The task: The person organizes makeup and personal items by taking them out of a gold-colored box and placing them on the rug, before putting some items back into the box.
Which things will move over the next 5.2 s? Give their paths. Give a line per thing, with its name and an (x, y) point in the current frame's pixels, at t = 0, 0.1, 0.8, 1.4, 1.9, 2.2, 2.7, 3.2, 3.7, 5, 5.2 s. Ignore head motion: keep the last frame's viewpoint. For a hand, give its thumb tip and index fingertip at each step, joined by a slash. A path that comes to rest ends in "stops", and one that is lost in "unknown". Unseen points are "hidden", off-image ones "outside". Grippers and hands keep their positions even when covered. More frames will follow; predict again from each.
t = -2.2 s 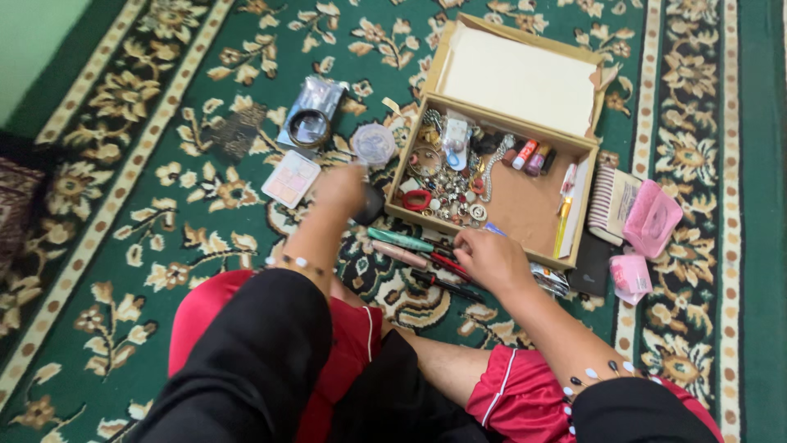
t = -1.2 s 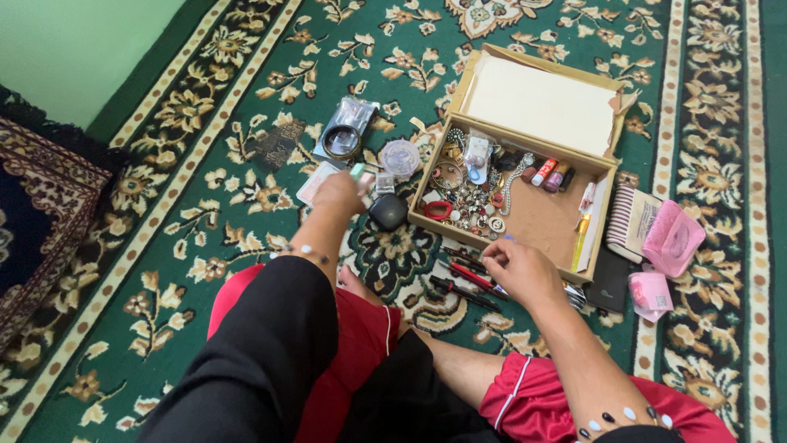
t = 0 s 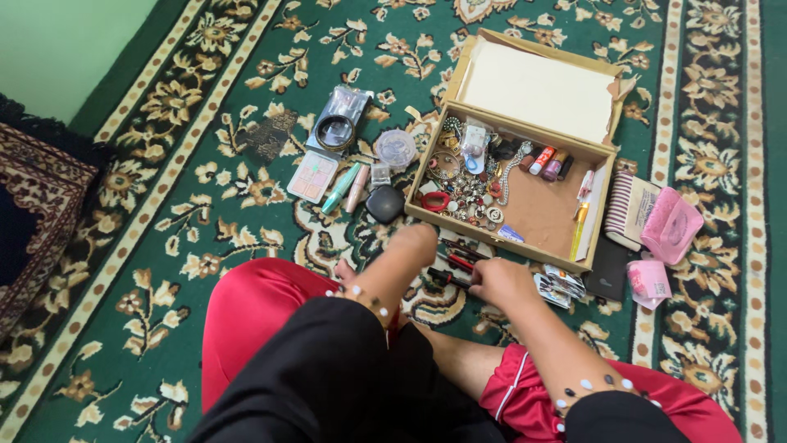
black makeup pens: (453, 279) (454, 280) (387, 212) (334, 158) (332, 175) (331, 186) stops
thin black makeup pencil: (464, 250) (464, 250) (464, 250) (464, 250) (462, 243) (467, 249) (466, 239) (476, 206) (359, 141) (320, 191) (321, 188)
left hand: (425, 251)/(424, 245) (428, 269)/(427, 261) (413, 199)/(403, 182) (323, 174)/(320, 170) (364, 184)/(362, 176) (403, 231)/(399, 235) (412, 238)/(408, 241) (473, 220)/(467, 224) (355, 168)/(349, 163) (324, 172)/(320, 167) (350, 189)/(342, 190)
right hand: (474, 291)/(479, 282) (471, 297)/(479, 284) (462, 251)/(463, 244) (479, 243)/(479, 234) (482, 263)/(484, 249) (485, 264)/(494, 256) (474, 256)/(482, 249) (471, 234)/(473, 238) (475, 234)/(477, 230) (470, 278)/(477, 271) (468, 288)/(477, 277)

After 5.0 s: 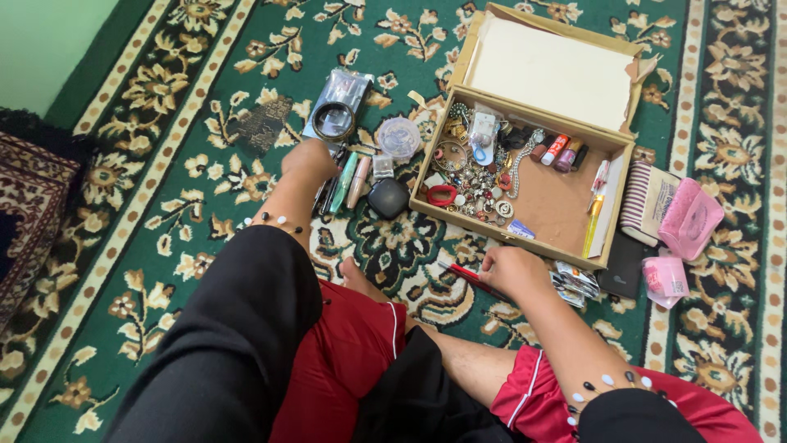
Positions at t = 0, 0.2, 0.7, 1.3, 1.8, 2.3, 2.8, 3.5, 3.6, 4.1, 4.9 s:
red and black makeup pencils: (467, 274) (470, 275) (484, 230) (483, 215) (309, 168) (316, 172) stops
small white box: hidden (570, 293) (570, 293) (570, 293) (570, 293) (570, 293) (570, 293) (481, 235) (476, 232) (431, 159) (369, 129)
left hand: (328, 167)/(323, 162) (355, 185)/(346, 187) (457, 233)/(458, 233) (478, 216)/(473, 215) (311, 169)/(298, 157) (312, 169)/(299, 169) (300, 156)/(296, 152) (431, 211)/(441, 188) (455, 235)/(476, 190) (434, 186)/(435, 142) (364, 137)/(354, 120)
right hand: (483, 279)/(490, 271) (481, 289)/(490, 277) (478, 247)/(484, 248) (474, 239)/(476, 237) (476, 239)/(476, 233) (481, 238)/(477, 232) (542, 264)/(545, 261) (484, 237)/(491, 220) (483, 235)/(487, 221) (487, 226)/(491, 208) (517, 212)/(514, 207)

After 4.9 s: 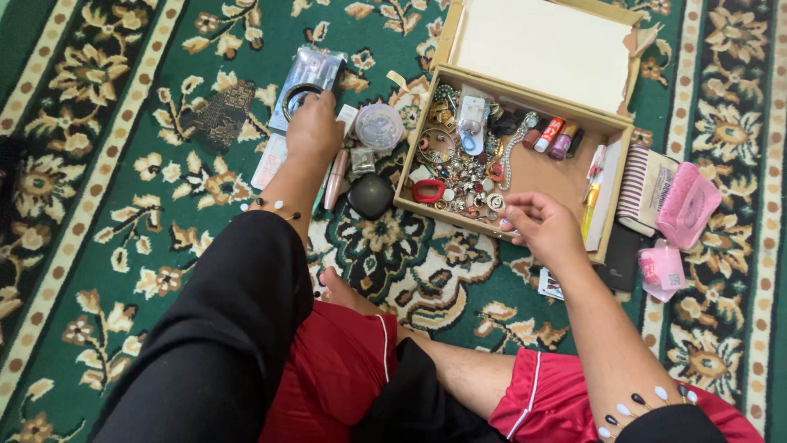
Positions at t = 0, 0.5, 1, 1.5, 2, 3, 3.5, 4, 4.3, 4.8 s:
bunch of foil sachets: (551, 284) (571, 287) (564, 290) (532, 305) (508, 283) (498, 293) (494, 234) (372, 91) (369, 87) (358, 88)
left hand: (341, 127)/(328, 108) (362, 135)/(360, 123) (401, 177)/(398, 167) (436, 217)/(439, 214) (488, 290)/(488, 250) (471, 287)/(471, 261) (491, 234)/(494, 224) (379, 93)/(354, 84) (370, 77)/(350, 97) (370, 90)/(354, 83)
right hand: (511, 209)/(507, 202) (573, 268)/(592, 274) (569, 282)/(587, 295) (531, 299)/(545, 303) (503, 283)/(499, 280) (495, 309)/(503, 287) (489, 249)/(510, 219) (502, 229)/(511, 203) (502, 227)/(507, 203) (504, 227)/(505, 214)

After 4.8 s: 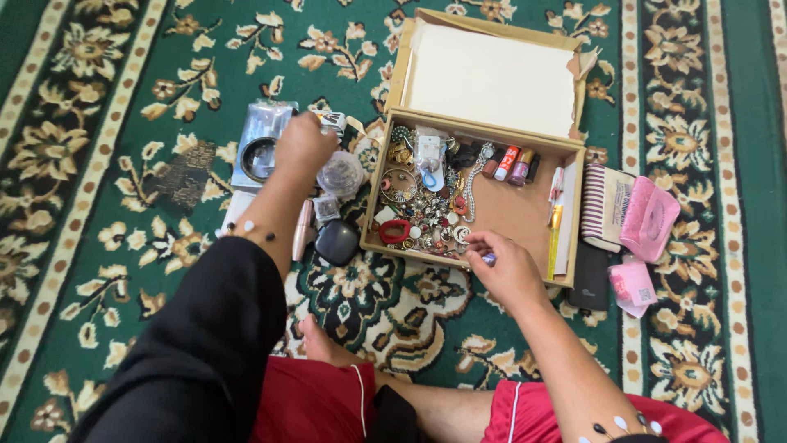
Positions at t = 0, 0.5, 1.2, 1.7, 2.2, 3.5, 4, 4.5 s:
dark nail polish bottle: (532, 169) (532, 169) (532, 169) (537, 166) (345, 201) (333, 226) stops
purple nail polish with gold cap: (520, 167) (520, 167) (520, 167) (520, 167) (520, 167) (498, 176) (518, 187) (376, 195)
left hand: (331, 133)/(315, 127) (391, 234)/(382, 220) (438, 325)/(443, 302) (439, 319)/(441, 297) (442, 346)/(442, 328) (391, 293)/(392, 283) (411, 301)/(412, 293) (420, 333)/(417, 315)
right hand: (471, 254)/(471, 240) (473, 260)/(471, 248) (528, 175)/(536, 175) (533, 174)/(548, 171) (352, 214)/(355, 187) (500, 171)/(517, 160) (518, 189)/(533, 184) (379, 204)/(382, 186)

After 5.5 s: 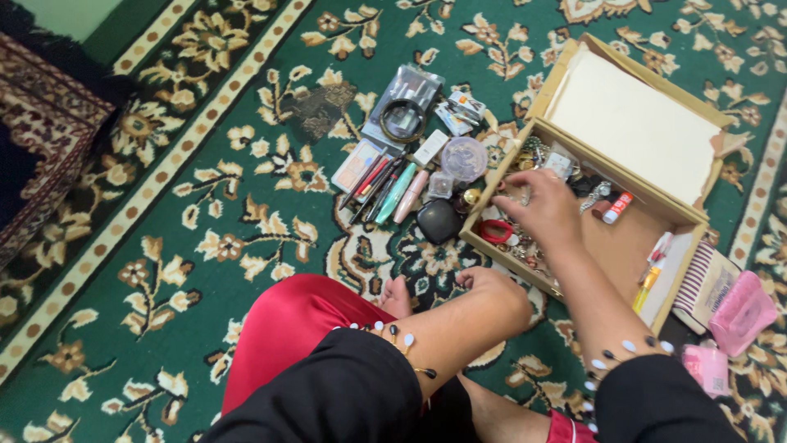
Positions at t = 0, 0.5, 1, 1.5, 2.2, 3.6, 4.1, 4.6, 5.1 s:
orange glue stick: (617, 208) (617, 208) (628, 209) (486, 176) (473, 179) (486, 175) stops
small brown cosmetic with black cap: (603, 207) (603, 207) (603, 207) (603, 207) (603, 207) (505, 192) (433, 169) (437, 176) (438, 180)
left hand: (498, 327)/(493, 309) (497, 327)/(497, 311) (502, 324)/(502, 306) (502, 331)/(501, 311) (503, 332)/(505, 308) (507, 192)/(508, 178) (434, 185)/(433, 171) stops
right hand: (498, 203)/(512, 185) (623, 213)/(625, 222) (621, 216)/(629, 221) (488, 182)/(493, 156) (479, 182)/(482, 170) (510, 206)/(515, 189) (604, 302)/(618, 261) (628, 279)/(631, 252) (629, 278)/(628, 256)

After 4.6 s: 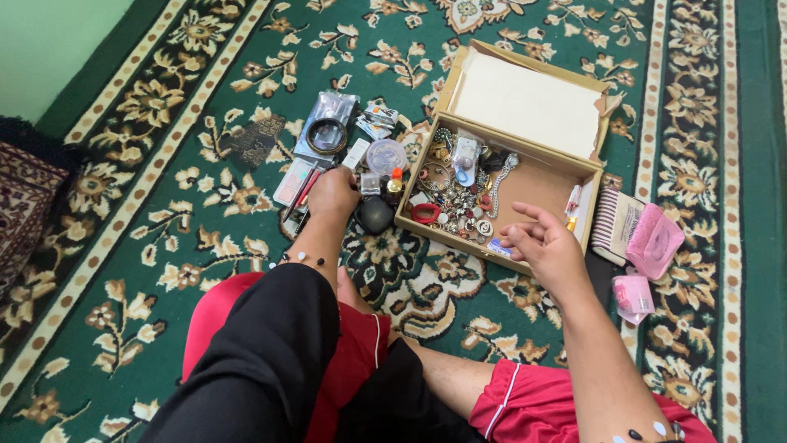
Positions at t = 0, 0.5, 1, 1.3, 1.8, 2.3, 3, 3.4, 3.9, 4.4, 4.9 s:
small clear and red tool: (573, 201) (573, 201) (573, 201) (573, 201) (573, 201) (573, 201) (562, 210) (543, 220) (532, 210) (391, 236) (389, 235)
left hand: (357, 194)/(352, 183) (355, 196)/(354, 184) (361, 194)/(354, 188) (362, 193)/(354, 189) (363, 188)/(352, 187) (397, 189)/(387, 172) (443, 254)/(433, 229) (443, 255)/(436, 231) (385, 198)/(390, 193) (355, 195)/(360, 185) (368, 201)/(367, 200)
right hand: (513, 229)/(516, 209) (516, 230)/(515, 213) (512, 233)/(509, 216) (511, 234)/(508, 218) (512, 235)/(510, 219) (503, 249)/(508, 234) (544, 243)/(549, 231) (540, 241)/(548, 235) (526, 232)/(534, 235) (403, 255)/(412, 252) (438, 233)/(442, 234)

